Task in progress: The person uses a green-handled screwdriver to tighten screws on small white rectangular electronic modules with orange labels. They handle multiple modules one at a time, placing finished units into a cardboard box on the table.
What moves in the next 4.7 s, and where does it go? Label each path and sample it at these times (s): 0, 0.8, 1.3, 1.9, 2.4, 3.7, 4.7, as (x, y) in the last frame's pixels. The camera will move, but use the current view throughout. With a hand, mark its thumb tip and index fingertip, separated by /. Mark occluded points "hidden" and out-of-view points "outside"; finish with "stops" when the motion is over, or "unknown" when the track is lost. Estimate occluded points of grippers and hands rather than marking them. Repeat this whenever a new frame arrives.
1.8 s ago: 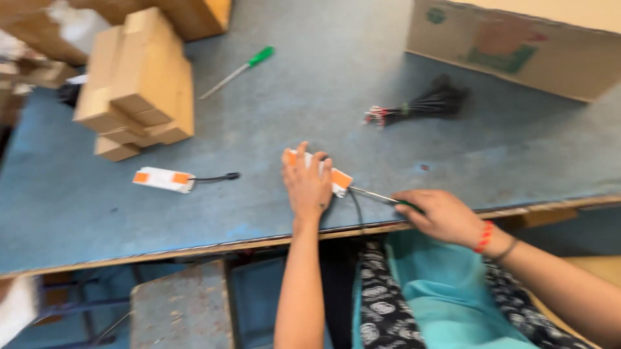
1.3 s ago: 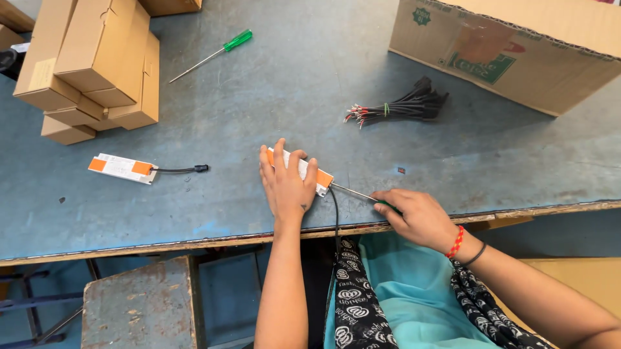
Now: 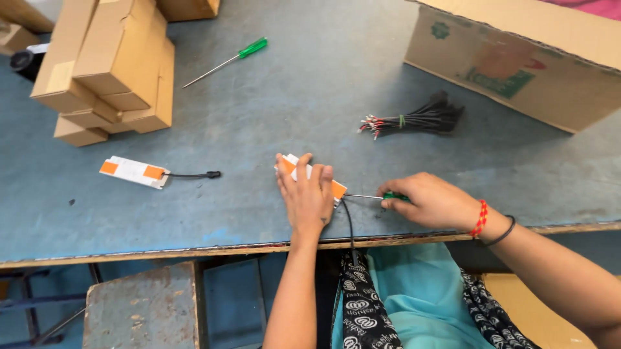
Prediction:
white module with orange labels and black cable: (310, 180) (310, 172) (314, 178) (314, 177) (312, 178) (310, 195) (339, 187)
green-handled screwdriver: (378, 197) (441, 156) (445, 156) (447, 160) stops
left hand: (330, 169)/(324, 169) (351, 176)/(336, 173) (336, 167)/(335, 168) (335, 168)/(329, 162) (336, 168)/(329, 162) (334, 173)/(325, 178) (344, 166)/(342, 162)
right hand: (383, 204)/(379, 196) (450, 166)/(445, 153) (451, 163)/(457, 158) (348, 196)/(349, 187) (346, 193)/(346, 183) (352, 200)/(348, 192) (375, 218)/(374, 207)

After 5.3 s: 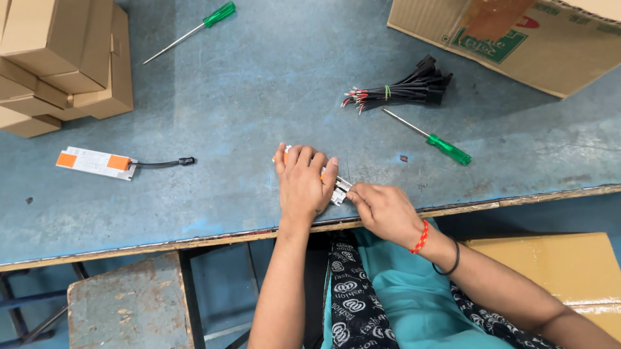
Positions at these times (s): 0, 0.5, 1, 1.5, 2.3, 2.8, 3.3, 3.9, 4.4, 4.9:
green-handled screwdriver: (428, 137) (428, 137) (428, 148) (433, 147) (324, 184) (321, 183) (311, 188) (303, 193) (314, 182) (315, 189)
left hand: (334, 161)/(324, 165) (343, 166)/(326, 164) (345, 220)/(342, 213) (337, 221)/(337, 223) (316, 214)/(323, 229) (318, 215)/(324, 229) (318, 217)/(319, 232) (320, 217)/(319, 229) stops
right hand: (351, 197)/(357, 197) (352, 203)/(354, 199) (439, 162)/(453, 148) (444, 143)/(457, 118) (327, 184)/(325, 153) (322, 185)/(318, 155) (309, 196)/(302, 168) (301, 200)/(291, 179) (308, 186)/(302, 159) (313, 195)/(309, 169)

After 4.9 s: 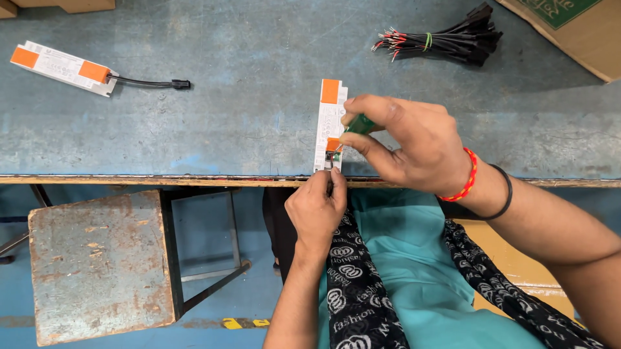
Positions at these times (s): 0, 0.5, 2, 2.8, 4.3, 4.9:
white module with orange labels and black cable: (330, 126) (330, 126) (330, 125) (330, 125) (336, 119) (464, 2)
green-handled screwdriver: (352, 132) (353, 129) (350, 130) (346, 130) (416, 93) (416, 93)
left hand: (336, 168)/(330, 186) (336, 168)/(330, 186) (337, 168)/(330, 187) (337, 167)/(329, 187) (348, 100)/(313, 91) outside
right hand: (346, 139)/(355, 105) (349, 137)/(361, 101) (347, 138)/(356, 102) (343, 138)/(353, 105) (340, 178)/(348, 150) (434, 103)/(462, 58)

